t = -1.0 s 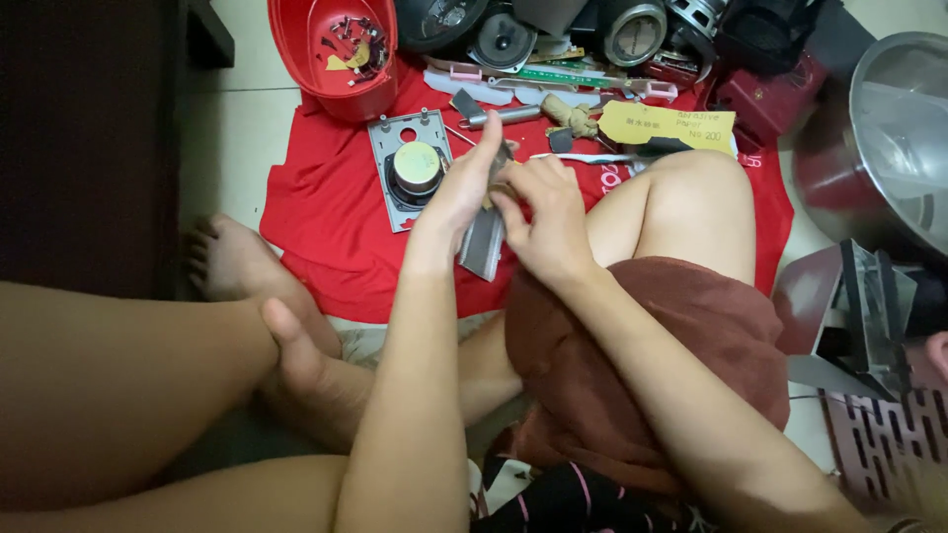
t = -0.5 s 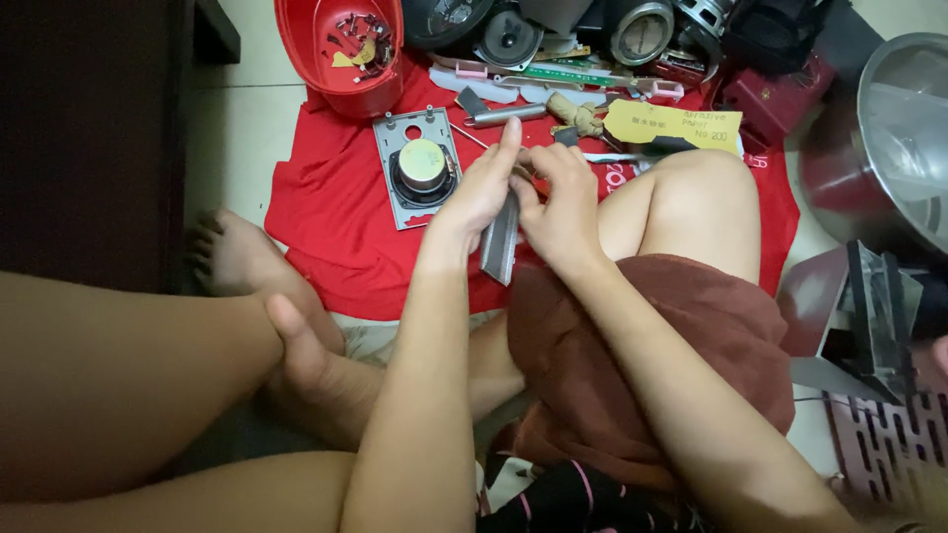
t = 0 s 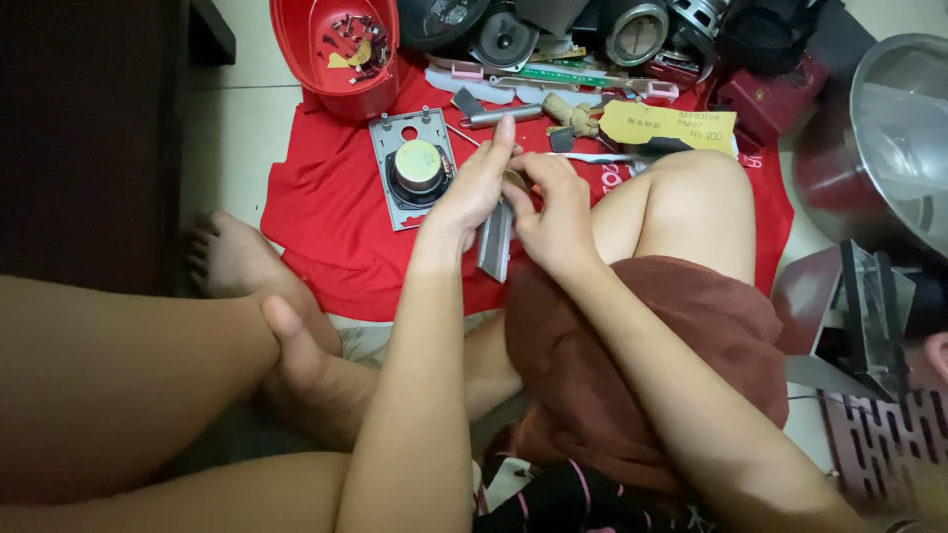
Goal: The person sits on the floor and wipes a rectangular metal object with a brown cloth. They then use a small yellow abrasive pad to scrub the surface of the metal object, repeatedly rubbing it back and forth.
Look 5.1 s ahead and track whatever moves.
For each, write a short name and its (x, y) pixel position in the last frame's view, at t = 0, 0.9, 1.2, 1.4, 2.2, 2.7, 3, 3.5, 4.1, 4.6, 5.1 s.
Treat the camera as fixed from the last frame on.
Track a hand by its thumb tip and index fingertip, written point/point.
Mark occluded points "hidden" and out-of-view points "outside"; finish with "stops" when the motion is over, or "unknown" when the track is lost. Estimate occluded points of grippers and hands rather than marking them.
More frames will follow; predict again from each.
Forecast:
gray rectangular speaker panel: (498, 219) (489, 216) (487, 217) (499, 220) (500, 220) (504, 221) (507, 218) (501, 216) (496, 218) (490, 212) (482, 205)
small yellow abrasive pad: (514, 179) (497, 192) (496, 193) (499, 190) (513, 179) (517, 176) (519, 174) (519, 162) (505, 171) (504, 168) (520, 154)
left hand: (515, 117)/(529, 151) (500, 111)/(515, 150) (501, 114)/(518, 152) (517, 117)/(531, 154) (530, 122)/(538, 160) (535, 115)/(549, 158) (535, 109)/(552, 169) (521, 114)/(526, 158) (510, 116)/(523, 147) (489, 100)/(504, 131) (494, 109)/(492, 155)
right hand: (505, 187)/(507, 177) (499, 190)/(505, 180) (493, 189)/(502, 178) (506, 177)/(513, 169) (512, 172)/(520, 164) (518, 168)/(521, 159) (524, 167)/(528, 158) (525, 163)/(526, 152) (513, 165)/(511, 160) (508, 174)/(509, 159) (525, 162)/(531, 150)

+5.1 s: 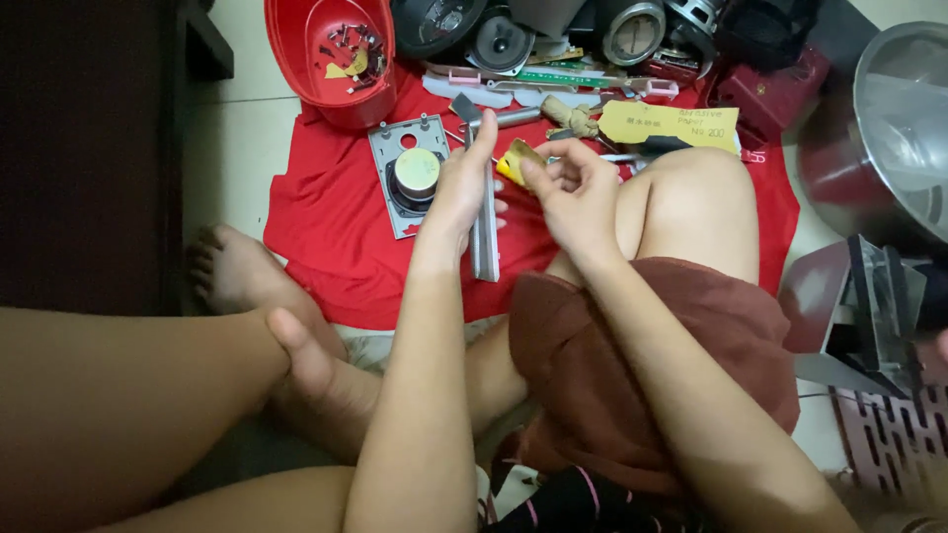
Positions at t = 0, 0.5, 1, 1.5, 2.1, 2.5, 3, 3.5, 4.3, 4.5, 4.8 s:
gray rectangular speaker panel: (483, 210) (484, 218) (480, 232) (470, 210) (479, 221) (470, 219) (482, 235) (489, 235) (473, 220) (474, 221) (464, 223)
small yellow abrasive pad: (520, 158) (506, 185) (504, 190) (478, 219) (493, 207) (485, 222) (505, 193) (512, 191) (486, 218) (491, 208) (477, 232)
left hand: (493, 114)/(492, 159) (510, 121)/(502, 165) (503, 122)/(513, 184) (458, 102)/(486, 166) (492, 113)/(503, 181) (483, 109)/(487, 166) (524, 139)/(510, 180) (532, 139)/(510, 180) (504, 110)/(487, 159) (513, 117)/(495, 163) (511, 124)/(493, 169)
right hand: (525, 166)/(531, 154) (501, 191)/(510, 171) (498, 193)/(509, 181) (482, 219)/(483, 209) (495, 208)/(498, 200) (480, 231)/(485, 220) (498, 204)/(506, 189) (507, 197)/(513, 185) (476, 222)/(486, 202) (483, 216)/(490, 200) (469, 239)/(474, 222)

